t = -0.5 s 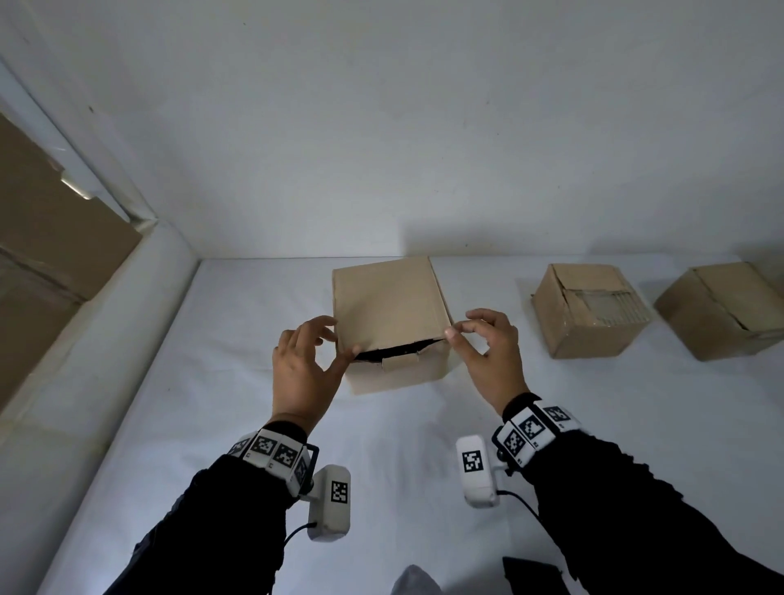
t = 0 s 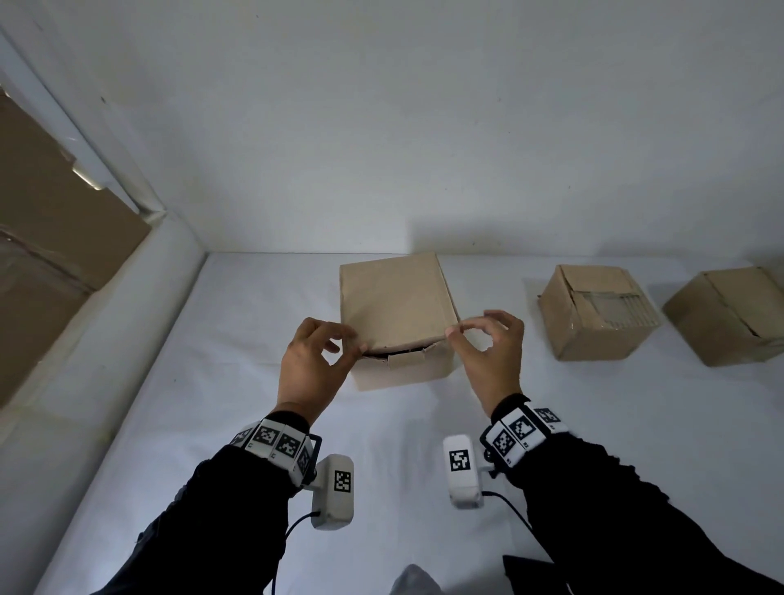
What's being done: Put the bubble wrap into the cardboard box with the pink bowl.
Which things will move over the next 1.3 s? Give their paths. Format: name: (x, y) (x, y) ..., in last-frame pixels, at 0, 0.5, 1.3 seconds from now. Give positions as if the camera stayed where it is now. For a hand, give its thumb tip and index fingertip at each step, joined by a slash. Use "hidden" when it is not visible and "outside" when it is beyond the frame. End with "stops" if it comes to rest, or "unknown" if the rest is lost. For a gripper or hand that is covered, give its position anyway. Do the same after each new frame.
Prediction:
left hand: (367, 348)/(356, 341) (364, 348)/(367, 344) (377, 354)/(363, 325)
right hand: (449, 331)/(462, 325) (419, 362)/(421, 358) (415, 350)/(427, 331)

